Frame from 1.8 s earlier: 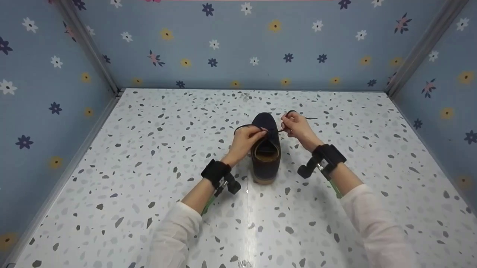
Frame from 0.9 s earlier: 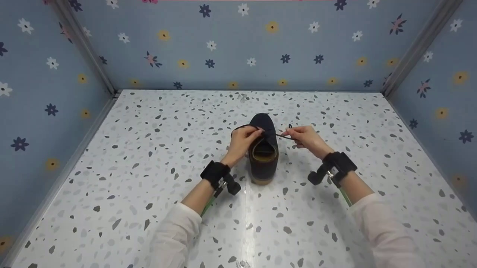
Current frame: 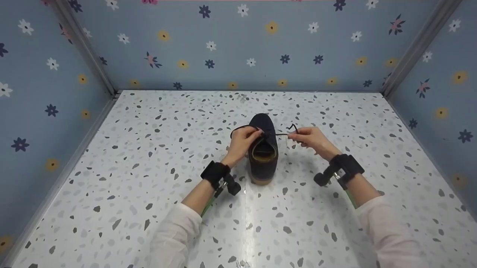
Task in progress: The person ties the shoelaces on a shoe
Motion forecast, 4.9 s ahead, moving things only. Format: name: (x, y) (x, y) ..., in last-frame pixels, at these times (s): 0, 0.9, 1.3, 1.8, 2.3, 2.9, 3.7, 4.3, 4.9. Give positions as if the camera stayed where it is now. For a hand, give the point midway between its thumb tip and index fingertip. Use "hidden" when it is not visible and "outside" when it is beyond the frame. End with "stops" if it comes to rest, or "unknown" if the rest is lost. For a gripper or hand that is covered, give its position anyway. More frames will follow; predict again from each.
left hand: (255, 129) (252, 132) (251, 132) (250, 133) (249, 134) (248, 135) (246, 136) (247, 133) (253, 126)
right hand: (288, 134) (290, 129) (290, 124) (289, 124) (291, 126) (292, 128) (294, 130) (293, 129) (291, 127)

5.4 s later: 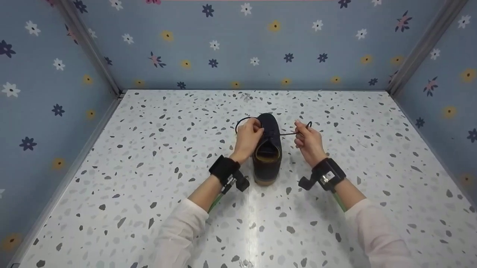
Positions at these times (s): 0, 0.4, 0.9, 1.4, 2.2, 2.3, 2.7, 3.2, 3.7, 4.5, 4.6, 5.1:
dark shoelace: (271, 135) (271, 133) (271, 133) (271, 131) (271, 129) (271, 128) (270, 122) (250, 119) (252, 120) (261, 124) stops
right hand: (291, 122) (293, 117) (292, 112) (293, 107) (286, 97) (283, 96) (267, 93) (248, 107) (265, 102) (266, 118) (265, 118) (260, 119)

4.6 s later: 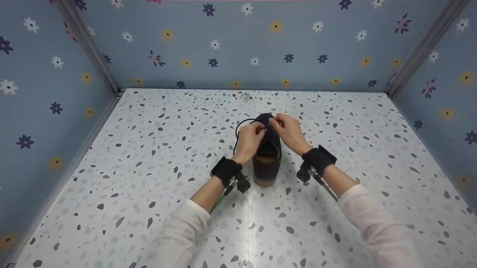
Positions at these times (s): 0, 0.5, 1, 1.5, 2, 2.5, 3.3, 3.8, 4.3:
dark shoelace: (261, 124) (260, 123) (261, 125) (251, 123) (252, 125) (254, 127) (258, 131) (261, 132) (265, 133)
left hand: (259, 125) (260, 125) (254, 123) (238, 121) (242, 128) (244, 127) (247, 130) (253, 137) (265, 140)

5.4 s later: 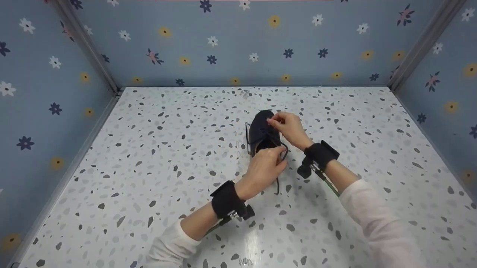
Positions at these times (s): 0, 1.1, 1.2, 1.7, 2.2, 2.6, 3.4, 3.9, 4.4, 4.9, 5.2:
left hand: (280, 151) (269, 144) (261, 135) (260, 128) (261, 127) (260, 125) stops
right hand: (265, 119) (266, 120) (266, 120) (265, 120) (262, 121) (261, 119) (266, 123) (267, 131) (267, 136) (268, 134) (269, 131)

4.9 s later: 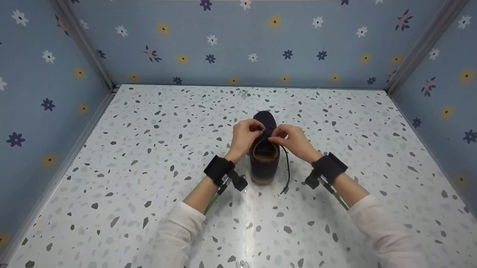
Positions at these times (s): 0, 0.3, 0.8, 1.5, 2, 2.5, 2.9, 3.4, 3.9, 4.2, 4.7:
right hand: (267, 135) (267, 132) (268, 127) (265, 129) (262, 128) (263, 128) (264, 127) (264, 123) (262, 126) (261, 126) (264, 121)

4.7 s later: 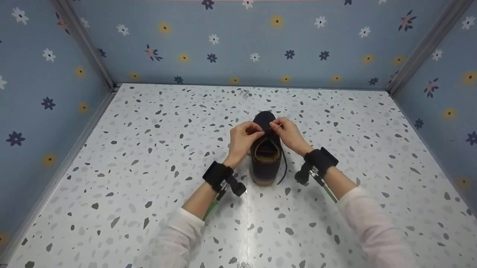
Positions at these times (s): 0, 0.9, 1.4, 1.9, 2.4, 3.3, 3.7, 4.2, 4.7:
left hand: (256, 127) (253, 127) (252, 129) (250, 131) (250, 134) (248, 135) (245, 140) stops

